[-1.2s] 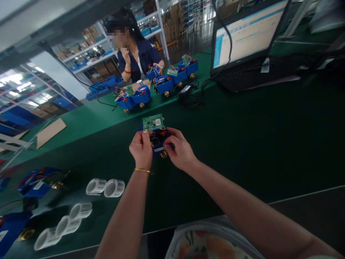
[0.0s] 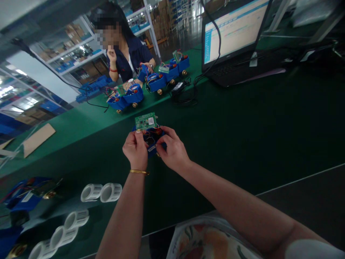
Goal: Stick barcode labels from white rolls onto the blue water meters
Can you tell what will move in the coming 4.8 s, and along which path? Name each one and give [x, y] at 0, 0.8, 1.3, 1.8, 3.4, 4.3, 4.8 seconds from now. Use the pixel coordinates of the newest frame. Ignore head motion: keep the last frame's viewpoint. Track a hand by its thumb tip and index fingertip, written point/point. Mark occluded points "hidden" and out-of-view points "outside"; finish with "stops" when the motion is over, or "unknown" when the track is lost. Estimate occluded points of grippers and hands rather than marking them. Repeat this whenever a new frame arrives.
blue water meter with circuit board: [149, 137] [150, 138] [145, 143] [156, 136] [146, 149] [150, 144] [150, 143]
left hand: [138, 131]/[144, 135] [144, 141]/[147, 139] [149, 162]/[149, 168] [151, 163]/[154, 168] [148, 175]/[152, 180] [145, 169]/[151, 173] [146, 167]/[151, 172]
right hand: [159, 145]/[159, 146] [172, 134]/[168, 136] [168, 153]/[166, 152] [166, 154]/[167, 154] [158, 141]/[158, 138] [163, 134]/[162, 134] [162, 134]/[161, 134]

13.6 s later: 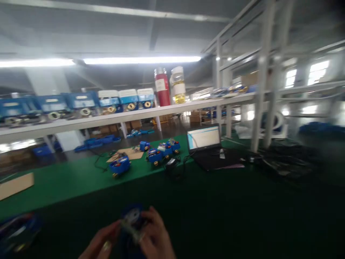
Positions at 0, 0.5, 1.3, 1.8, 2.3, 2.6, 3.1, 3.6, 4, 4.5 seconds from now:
blue water meter with circuit board: [133, 227] [139, 239] stops
right hand: [140, 229]/[140, 231] [153, 220]/[144, 236] outside/[146, 251] outside/[146, 248] outside/[147, 247] outside/[146, 248] outside/[147, 248] outside/[146, 238] outside outside

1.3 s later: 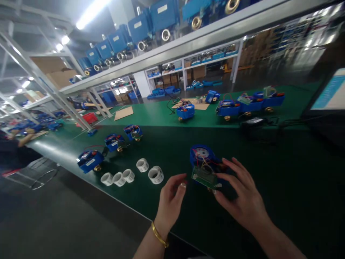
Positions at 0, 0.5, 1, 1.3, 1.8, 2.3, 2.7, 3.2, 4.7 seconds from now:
white barcode label roll: [142, 165] [142, 165] [142, 165] [142, 165] [142, 165] [142, 165] [162, 187] [169, 194] [160, 189]
left hand: [183, 184]/[184, 176] [150, 191]/[147, 185] [152, 185]/[150, 179] [155, 186]/[155, 179] [135, 176]/[139, 165] [139, 171]/[142, 169] [159, 196]/[161, 189] [170, 205]/[169, 189] [160, 198]/[162, 187]
right hand: [217, 188]/[216, 177] [215, 190]/[215, 175] [215, 188]/[216, 175] [213, 188]/[216, 176] [213, 188]/[216, 176] [214, 190]/[217, 170] [199, 207]/[189, 199] [183, 205]/[188, 210] [191, 193]/[190, 198]

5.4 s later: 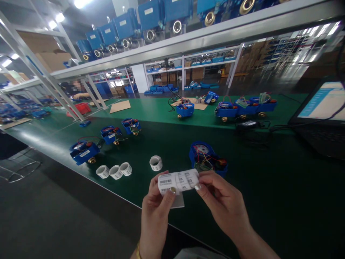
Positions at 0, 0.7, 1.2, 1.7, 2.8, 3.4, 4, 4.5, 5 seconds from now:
blue water meter with circuit board: [207, 159] [207, 159] [207, 159] [207, 159] [207, 159] [225, 162] [218, 161] [197, 163] [214, 161]
white barcode label roll: [168, 183] [171, 188] [175, 189] [179, 189] [138, 163] stops
small white barcode label: hidden hidden hidden hidden [202, 194] [220, 228] [234, 204] [212, 184] [218, 172]
left hand: [172, 190]/[172, 179] [175, 199]/[178, 190] unknown
right hand: [197, 185]/[196, 189] [200, 186]/[194, 182] unknown

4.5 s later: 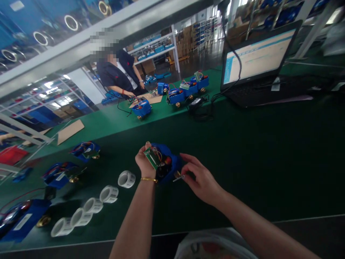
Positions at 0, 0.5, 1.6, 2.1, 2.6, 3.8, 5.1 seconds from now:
blue water meter with circuit board: [164, 163] [177, 152] [173, 151] [172, 150] [171, 151] [170, 152] [171, 156]
small white barcode label: [177, 178] [180, 164] [181, 158] [181, 157] hidden hidden hidden
left hand: [150, 142]/[153, 149] [164, 129]/[166, 140] unknown
right hand: [187, 176]/[183, 176] [186, 163]/[184, 163] [187, 155]/[186, 155] [187, 155]/[186, 155] [181, 158]/[185, 155] [180, 165]/[176, 165] [187, 158]/[184, 146]

